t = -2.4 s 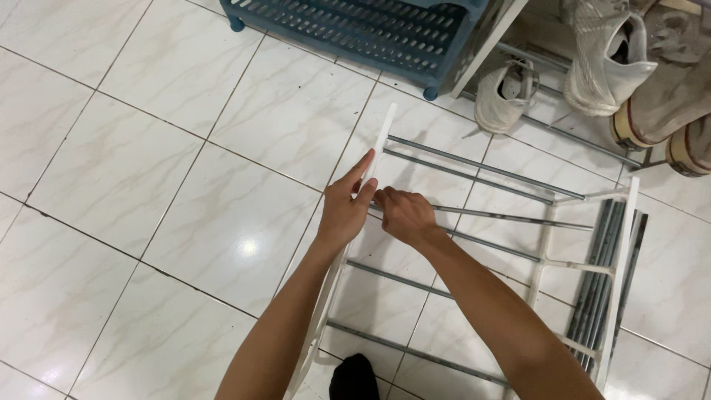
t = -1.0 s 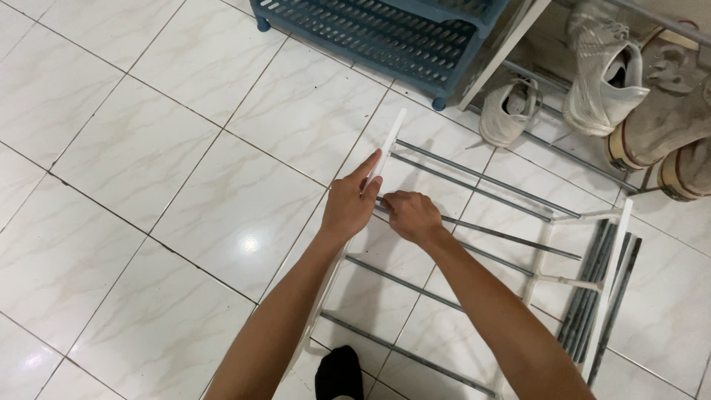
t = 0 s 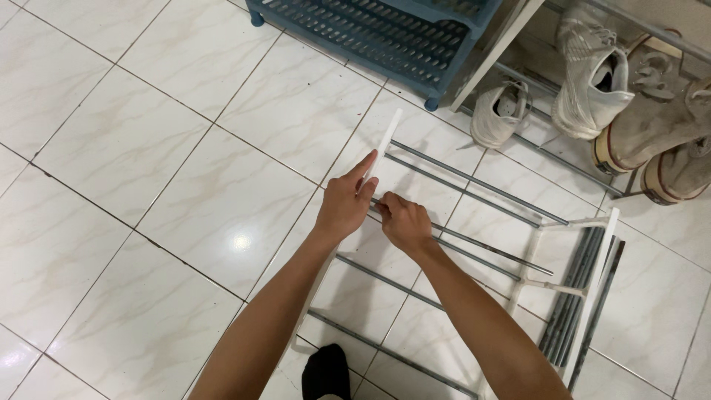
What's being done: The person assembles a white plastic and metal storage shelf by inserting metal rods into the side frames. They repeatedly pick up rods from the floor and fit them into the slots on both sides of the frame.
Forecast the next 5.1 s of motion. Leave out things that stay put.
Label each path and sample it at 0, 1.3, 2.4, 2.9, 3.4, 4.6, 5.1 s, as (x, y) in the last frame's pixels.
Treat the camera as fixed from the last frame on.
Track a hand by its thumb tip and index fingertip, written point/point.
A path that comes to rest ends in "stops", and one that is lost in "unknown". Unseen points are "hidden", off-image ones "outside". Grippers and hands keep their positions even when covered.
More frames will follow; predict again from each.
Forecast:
gray metal rod: (462, 237) (467, 235) (473, 235) (465, 250) (469, 226) (466, 240) (478, 249)
left hand: (374, 181)/(375, 150) (373, 186)/(374, 157) (374, 182)/(374, 155) (373, 183)/(373, 155) (374, 183)/(372, 161) (372, 184)/(374, 184) (373, 183)/(369, 183)
right hand: (380, 206)/(385, 205) (389, 209)/(386, 212) (379, 207)/(388, 206) (384, 208)/(385, 220) (384, 207)/(388, 209) (387, 212)/(390, 213) (391, 208)/(387, 216)

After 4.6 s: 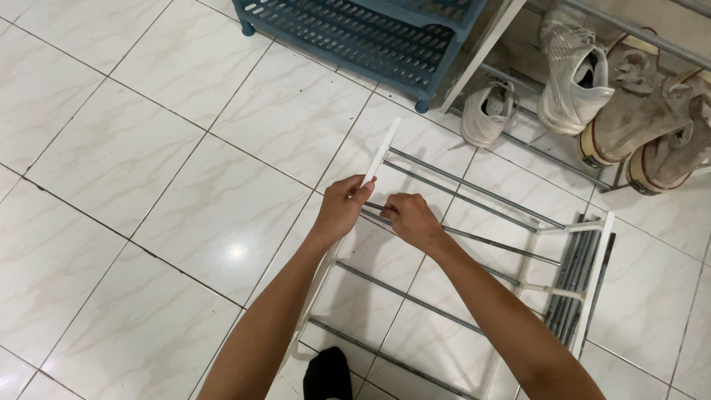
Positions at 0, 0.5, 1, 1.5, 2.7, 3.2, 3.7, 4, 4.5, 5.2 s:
gray metal rod: (463, 234) (476, 242) (470, 231) (488, 230) (634, 199) outside (673, 290) (611, 300) (592, 311) (587, 315)
left hand: (370, 184)/(372, 185) (370, 184)/(367, 183) (367, 184)/(353, 209) (366, 184)/(356, 182) (505, 254)/(486, 252) (682, 344)/(666, 326) (643, 328)/(650, 317) (626, 313)/(625, 308) (628, 312)/(627, 309) (650, 313)/(651, 303)
right hand: (386, 211)/(388, 212) (389, 208)/(385, 215) (385, 215)/(395, 214) (427, 207)/(426, 206) (540, 254)/(536, 245) outside (662, 310)/(662, 306) (605, 316)/(608, 313) (594, 321)/(597, 317) (593, 316)/(598, 306)

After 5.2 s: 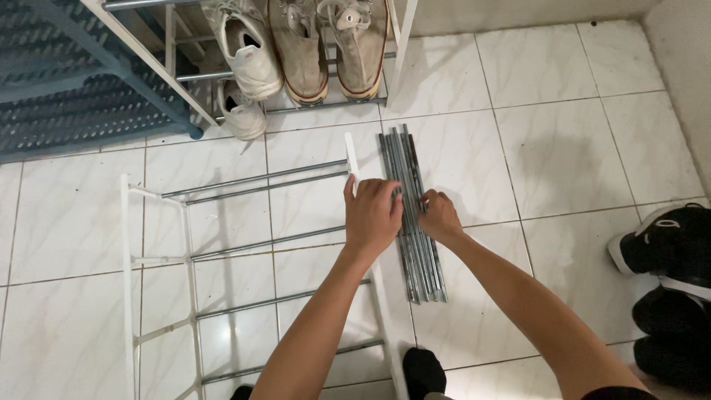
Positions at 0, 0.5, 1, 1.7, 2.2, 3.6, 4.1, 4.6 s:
white plastic and metal shelf frame: (262, 276) (266, 287) (241, 316) stops
gray metal rod: (256, 179) (256, 179) (256, 179) (238, 216) stops
left hand: (398, 196)/(396, 188) (326, 207)/(318, 189) (296, 222)/(287, 196) (295, 212)/(287, 206) (298, 207)/(287, 211) (310, 209)/(299, 208) (308, 207)/(300, 200) (311, 206)/(296, 207)
right hand: (423, 211)/(425, 199) (347, 170)/(354, 156) (330, 215)/(331, 211) (330, 177)/(324, 196) (333, 178)/(327, 197) (328, 204)/(329, 196) stops

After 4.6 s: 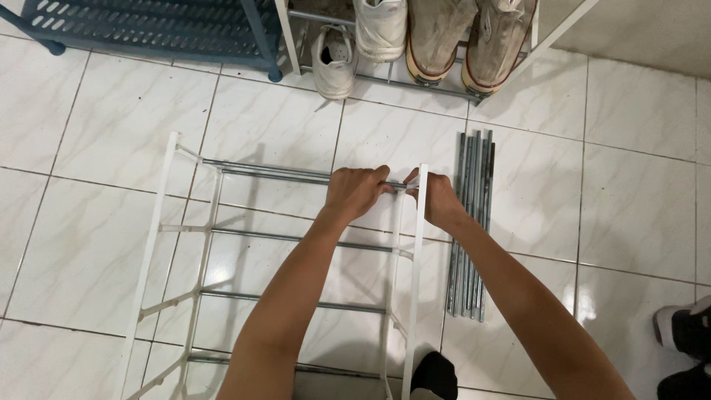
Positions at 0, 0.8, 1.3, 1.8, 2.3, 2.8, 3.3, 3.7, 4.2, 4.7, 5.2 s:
white plastic and metal shelf frame: (287, 273) (290, 275) (289, 273) (288, 274) (291, 274) (292, 274) (291, 274) (296, 273) (296, 273) (290, 276) (297, 298)
gray metal rod: (302, 173) (307, 175) (306, 175) (307, 174) (310, 176) (312, 177) (311, 175) (317, 176) (319, 177) (315, 165) (305, 184)
left hand: (393, 188)/(376, 184) (388, 190)/(380, 186) (392, 190)/(379, 186) (392, 188)/(381, 188) (397, 186)/(385, 194) (391, 191)/(382, 189) (394, 194)/(384, 192) (397, 197)/(391, 180) (401, 194)/(385, 190) (376, 174)/(379, 161) (287, 181)/(297, 163)
right hand: (407, 192)/(408, 184) (411, 194)/(410, 187) (412, 193)/(411, 186) (413, 193)/(412, 185) (415, 195)/(415, 186) (415, 197)/(416, 189) (417, 197)/(418, 189) (420, 198)/(420, 191) (422, 200)/(423, 194) (436, 196)/(419, 181) (389, 192)/(384, 173)

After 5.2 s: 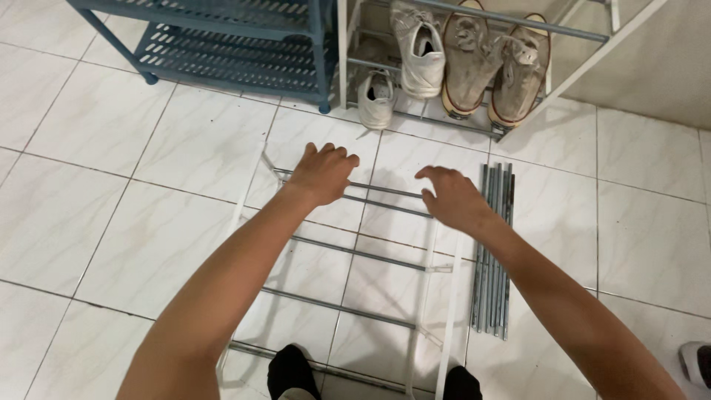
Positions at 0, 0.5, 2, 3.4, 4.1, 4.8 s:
white plastic and metal shelf frame: (342, 283) (342, 275) (374, 246) (375, 249) (372, 250) (378, 250)
gray metal rod: (355, 184) (359, 183) (374, 155) (376, 151) (370, 165) (377, 162)
left hand: (341, 181)/(349, 168) (247, 201)/(245, 164) (272, 145)/(275, 152) (271, 147)/(274, 156) stops
right hand: (427, 194)/(421, 179) (442, 235)/(424, 217) (293, 165)/(295, 165) (297, 164)/(297, 164) (293, 166)/(295, 163) (308, 160)/(295, 161)

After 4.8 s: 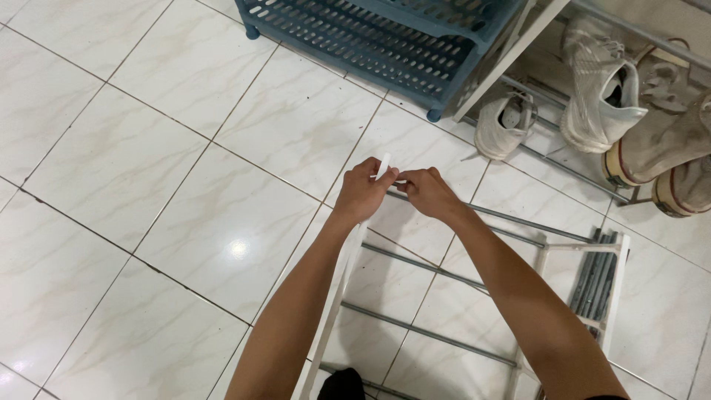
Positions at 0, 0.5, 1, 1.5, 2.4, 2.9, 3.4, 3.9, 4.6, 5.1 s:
white plastic and metal shelf frame: (464, 309) (464, 308) (460, 309) (450, 310) (454, 333) stops
gray metal rod: (495, 213) (493, 212) (497, 204) (555, 217) (662, 298) outside (666, 324) (616, 335) (634, 349) hidden
left hand: (394, 170)/(386, 177) (395, 168)/(390, 172) (397, 170)/(390, 175) (401, 177)/(384, 165) (558, 240)/(565, 234) outside (656, 350)/(682, 333) (652, 343)/(670, 327) (648, 358)/(685, 319) (624, 339)/(627, 274)
right hand: (413, 185)/(396, 180) (400, 191)/(406, 180) (416, 186)/(410, 187) (461, 189)/(445, 183) outside outside (646, 352)/(645, 351) (604, 358)/(609, 359) (623, 349)/(622, 336) (585, 316)/(586, 305)

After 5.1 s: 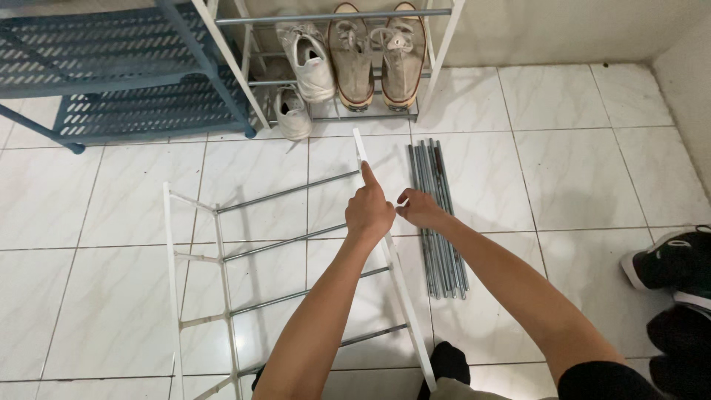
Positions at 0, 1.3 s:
white plastic and metal shelf frame: (294, 278) (261, 239)
left hand: (385, 207)/(358, 164) (126, 172)/(118, 144)
right hand: (398, 209)/(402, 202) (244, 143)/(245, 141)

